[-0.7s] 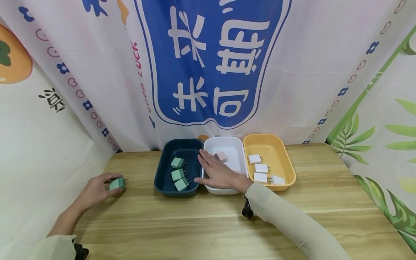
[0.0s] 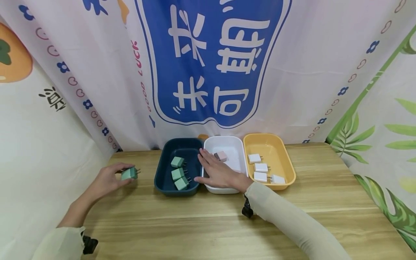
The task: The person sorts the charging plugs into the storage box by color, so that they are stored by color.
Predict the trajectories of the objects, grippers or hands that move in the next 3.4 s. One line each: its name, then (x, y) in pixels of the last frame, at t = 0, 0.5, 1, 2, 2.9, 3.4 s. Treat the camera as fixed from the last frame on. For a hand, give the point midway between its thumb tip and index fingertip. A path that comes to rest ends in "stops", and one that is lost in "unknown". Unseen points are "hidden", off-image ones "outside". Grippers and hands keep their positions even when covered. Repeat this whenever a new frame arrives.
green charging plug: (129, 173) (140, 166) (155, 162) (179, 162) (186, 164) (192, 167)
left hand: (128, 173) (139, 166) (155, 162) (179, 162) (186, 164) (186, 164)

